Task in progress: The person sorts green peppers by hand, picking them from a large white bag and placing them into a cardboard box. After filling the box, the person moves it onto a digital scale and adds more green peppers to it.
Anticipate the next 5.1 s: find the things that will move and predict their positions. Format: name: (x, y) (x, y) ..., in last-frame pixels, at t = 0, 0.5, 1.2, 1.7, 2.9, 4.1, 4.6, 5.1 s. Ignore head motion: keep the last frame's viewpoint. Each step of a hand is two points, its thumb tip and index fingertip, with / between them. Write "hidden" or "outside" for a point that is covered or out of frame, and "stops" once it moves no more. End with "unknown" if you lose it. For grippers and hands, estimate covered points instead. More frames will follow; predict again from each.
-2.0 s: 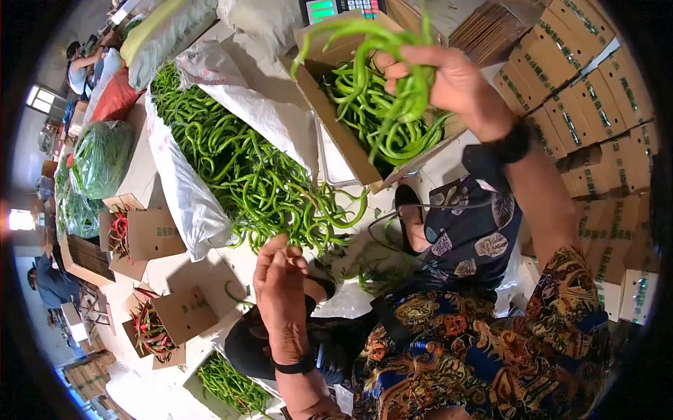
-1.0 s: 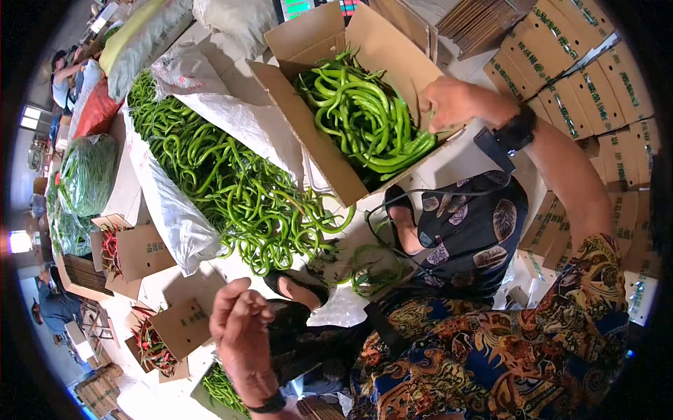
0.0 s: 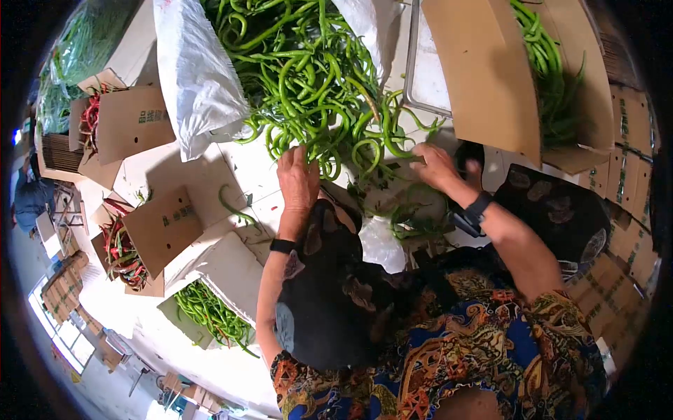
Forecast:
bunch of green peppers: (321, 157) (326, 154) (330, 144) (323, 141) (351, 138) (304, 111) (225, 175) outside
small bunch of curled green peppers: hidden hidden hidden hidden hidden hidden (254, 194) (348, 389)
left hand: (315, 164)/(307, 148) (322, 165)/(315, 155) (339, 156)/(330, 145) (320, 143)/(311, 140) (353, 145)/(353, 135) (320, 128)/(316, 110) (205, 173)/(222, 102) outside/(161, 146)
right hand: (414, 164)/(416, 150) (393, 156)/(394, 144) (369, 158)/(373, 148) (356, 159)/(354, 152) (363, 147)/(354, 139) (335, 164)/(323, 131) (474, 126)/(462, 109) (519, 284)/(477, 257)

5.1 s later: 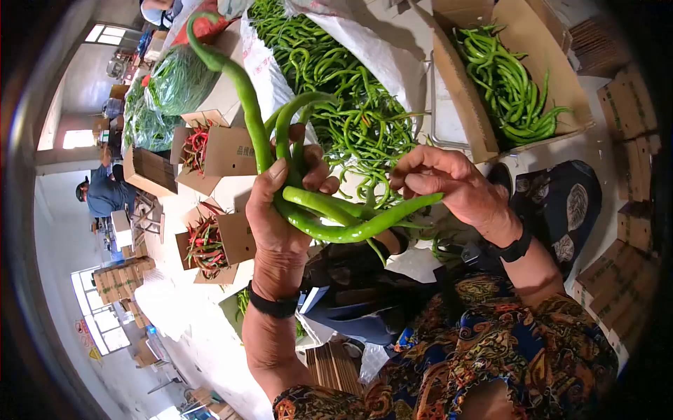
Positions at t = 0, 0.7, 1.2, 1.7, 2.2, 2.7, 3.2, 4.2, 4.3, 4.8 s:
bunch of green peppers: (300, 189) (414, 227) (387, 220) (363, 214) (357, 208) (366, 199) (383, 192) (404, 180) stops
small bunch of curled green peppers: (326, 205) (428, 239) (437, 178) (430, 168) (458, 157) (554, 39) (518, 9) (476, 36) (478, 40) hidden
left hand: (272, 168)/(297, 126) (419, 220)/(424, 196) (384, 198)/(383, 178) (357, 197)/(343, 176) (350, 195)/(346, 180) (363, 194)/(358, 181) (389, 186)/(382, 175) (417, 184)/(402, 175) (416, 182)/(401, 175) (418, 180)/(405, 172)
right hand: (412, 180)/(395, 175) (409, 186)/(404, 196) (438, 144)/(430, 151) (432, 177)/(425, 177) (468, 146)/(454, 149) (567, 10)/(538, 2) outside (490, 28)/(477, 18) (492, 27)/(487, 19) (492, 45)/(486, 37)

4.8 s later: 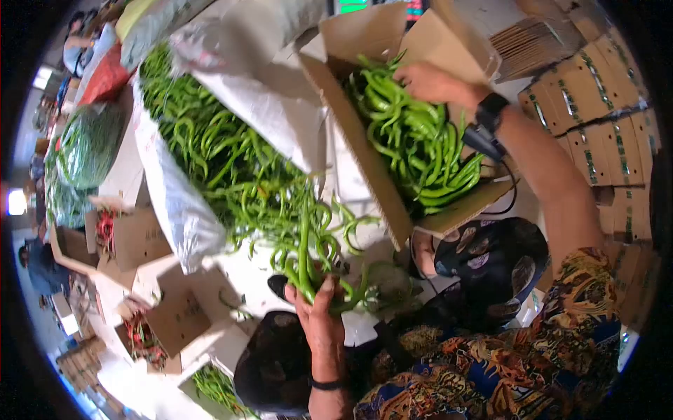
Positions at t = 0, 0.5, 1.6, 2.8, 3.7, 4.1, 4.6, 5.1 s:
bunch of green peppers: (316, 283) (310, 276) (277, 297) (296, 293) (280, 258) (287, 253) (348, 209) (360, 224)
long curved green pepper: hidden hidden (360, 250) (317, 257) outside hidden hidden hidden
left hand: (329, 283)/(315, 268) (300, 297)/(303, 270) (261, 319)/(260, 301) (303, 349)/(299, 329) (272, 299)/(274, 290) (300, 308)/(276, 282) (266, 319)/(257, 303) (298, 313)/(294, 289)
right hand: (407, 84)/(399, 74) (348, 319)/(339, 282) (373, 257)/(346, 232) (331, 269)/(316, 260) outside (283, 336)/(283, 310) (320, 266)/(293, 255) (351, 279)/(315, 263)

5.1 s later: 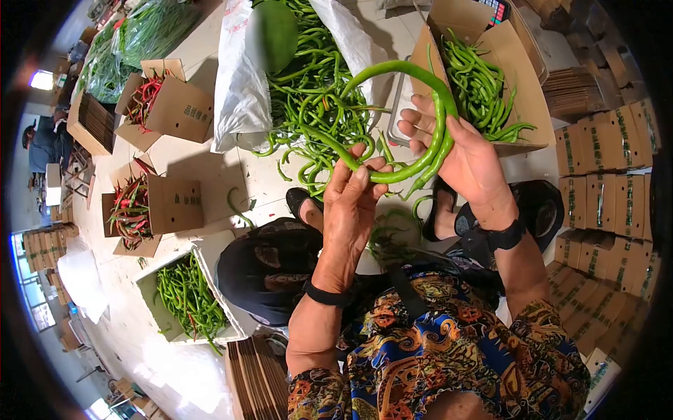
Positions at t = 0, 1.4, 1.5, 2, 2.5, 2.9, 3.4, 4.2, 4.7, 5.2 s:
bunch of green peppers: (421, 142) (482, 52) hidden hidden hidden hidden hidden hidden hidden hidden
bunch of green peppers: hidden hidden hidden (388, 155) (393, 168) (376, 173) (362, 181) (375, 180) (339, 185) (371, 174)
bunch of green peppers: hidden hidden hidden (314, 171) (294, 195) (315, 179) (295, 189) (291, 190) (277, 200) (224, 163)
left hand: (362, 168)/(363, 149) (263, 144)/(265, 138) (276, 156)/(279, 151) (330, 189)/(327, 177) (292, 187)/(291, 179) (314, 181)/(304, 172) (297, 191)/(298, 186) (285, 187)/(287, 183) (278, 202)/(280, 199) (221, 162)/(220, 156)
right hand: (453, 112)/(418, 102) (496, 55)/(492, 45) (493, 31)/(492, 29) (389, 206)/(389, 200) (376, 182)/(387, 182) (368, 183)/(365, 170) (368, 187)/(367, 181) (382, 180)/(385, 174) (350, 187)/(357, 185) (378, 177)/(385, 168)

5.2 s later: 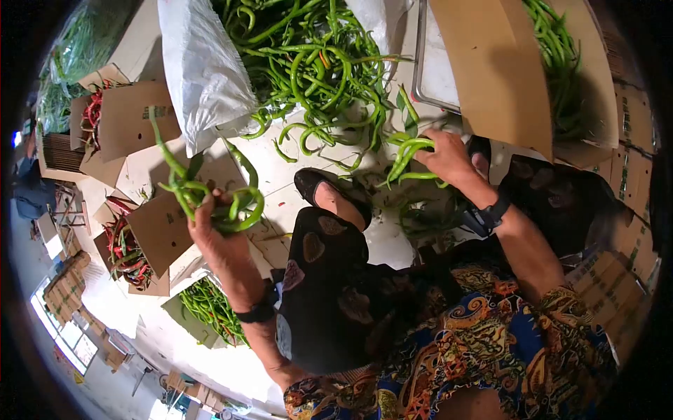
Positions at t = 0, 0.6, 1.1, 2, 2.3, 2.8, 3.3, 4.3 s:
bunch of green peppers: (410, 155) (503, 242) (476, 228) (613, 83) (633, 161) hidden hidden hidden
bunch of green peppers: (210, 194) (222, 410) (339, 329) (400, 325) (430, 312) (450, 288) (444, 263) (400, 241)
left hand: (206, 198)/(201, 185) (206, 408)/(169, 369) (318, 327)/(298, 294) (356, 315)/(366, 275) (396, 299)/(408, 254) (424, 268)/(416, 235) (399, 250)/(402, 233) (366, 245)/(372, 238)
right hand: (417, 155)/(422, 140) (505, 227)/(487, 203) (470, 207)/(454, 195) (636, 102)/(620, 66) (552, 248)/(542, 191) (473, 256)/(464, 235) (467, 241)/(457, 201) (490, 190)/(482, 178)

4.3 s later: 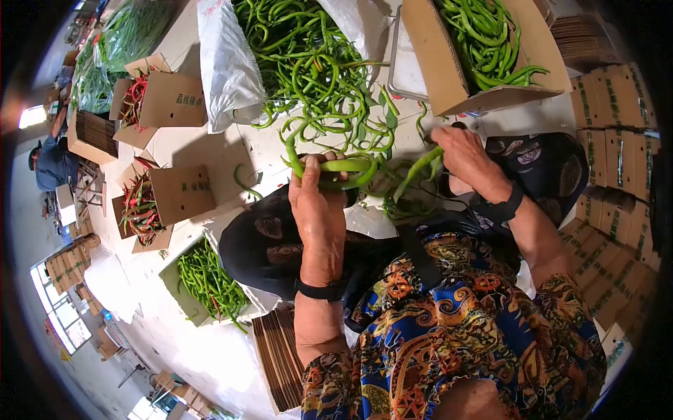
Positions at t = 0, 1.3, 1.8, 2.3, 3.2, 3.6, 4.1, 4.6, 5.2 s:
bunch of green peppers: (347, 168) (399, 115) (390, 116) outside (477, 38) stops
left hand: (311, 158)/(320, 157) (410, 172)/(399, 133) (414, 148)/(396, 128) outside (488, 52)/(497, 40) (503, 60)/(514, 45) (480, 26)/outside (455, 51)/(449, 53) (464, 49)/(451, 49)
right hand: (452, 150)/(442, 140) (421, 110)/(388, 104) (399, 171)/(397, 134) (462, 188)/(453, 154) (460, 178)/(448, 154) (470, 162)/(457, 142) (453, 164)/(441, 136) (451, 142)/(433, 126) (435, 137)/(422, 120)

